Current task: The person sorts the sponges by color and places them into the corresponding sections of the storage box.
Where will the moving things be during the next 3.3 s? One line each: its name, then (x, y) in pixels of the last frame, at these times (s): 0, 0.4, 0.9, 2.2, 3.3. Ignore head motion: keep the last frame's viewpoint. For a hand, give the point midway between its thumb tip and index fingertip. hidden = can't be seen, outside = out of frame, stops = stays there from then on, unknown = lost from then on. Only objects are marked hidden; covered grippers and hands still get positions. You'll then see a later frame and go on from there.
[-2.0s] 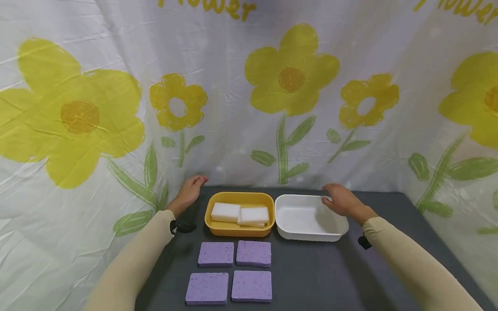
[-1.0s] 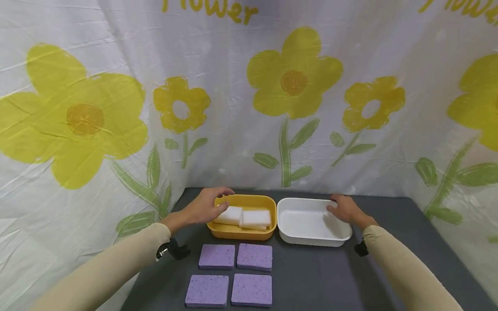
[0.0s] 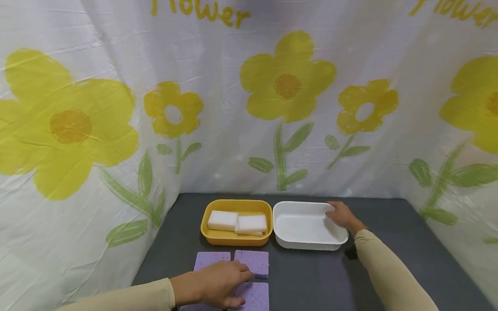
purple sponge: (253, 297) (255, 295) (255, 295) (257, 279) (288, 239)
left hand: (244, 289) (244, 297) (246, 299) (249, 280) (278, 241)

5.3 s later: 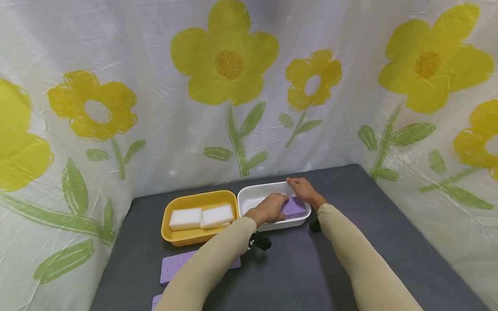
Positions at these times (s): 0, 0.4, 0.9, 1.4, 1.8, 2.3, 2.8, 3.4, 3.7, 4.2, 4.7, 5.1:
purple sponge: (236, 263) (236, 263) (236, 263) (236, 263) (236, 263) (236, 263) (217, 264) (217, 263) (217, 263) (218, 263) (221, 266) (224, 262)
left hand: (283, 209) (283, 203) (270, 205) (247, 219) (232, 237) (218, 258) (210, 258) (209, 259) (210, 260) (211, 260) (214, 257) (217, 250)

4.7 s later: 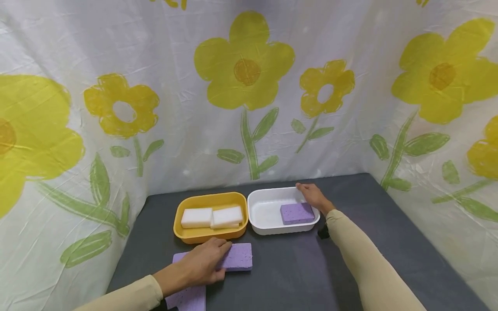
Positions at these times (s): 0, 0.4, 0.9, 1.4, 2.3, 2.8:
purple sponge: (237, 257) (239, 250) (238, 244) (244, 233) (272, 215) (290, 210)
left hand: (224, 256) (227, 248) (227, 241) (233, 230) (261, 215) (278, 211)

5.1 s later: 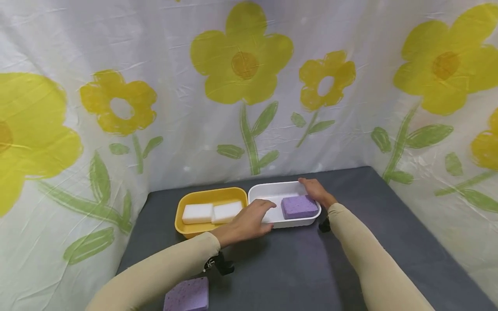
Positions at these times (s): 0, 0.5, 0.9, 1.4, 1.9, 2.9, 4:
purple sponge: (192, 259) (192, 259) (192, 259) (192, 259) (195, 260) (191, 257) (234, 215)
left hand: (270, 215) (244, 229) (218, 241) (186, 260) (179, 262) (181, 258) (221, 216)

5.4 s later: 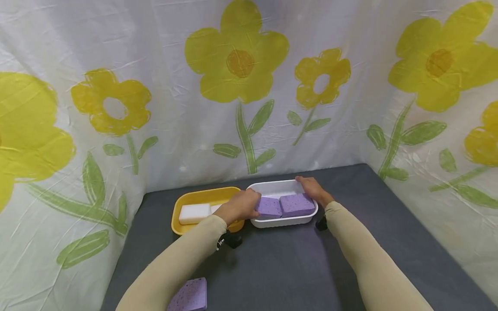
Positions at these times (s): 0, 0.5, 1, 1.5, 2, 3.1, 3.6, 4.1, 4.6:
purple sponge: (190, 296) (190, 296) (190, 296) (190, 296) (190, 296) (185, 297) (184, 295) (204, 251) (233, 216)
left hand: (254, 208) (253, 211) (254, 211) (251, 204) (235, 224) (171, 301) (173, 297) (193, 252) (221, 218)

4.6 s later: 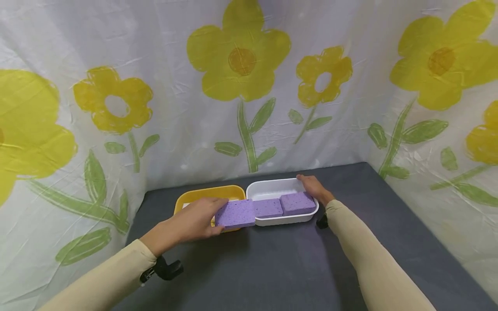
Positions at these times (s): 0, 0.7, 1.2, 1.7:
purple sponge: (235, 213) (268, 203) (269, 204) hidden
left hand: (223, 216) (252, 207) (253, 208) unknown

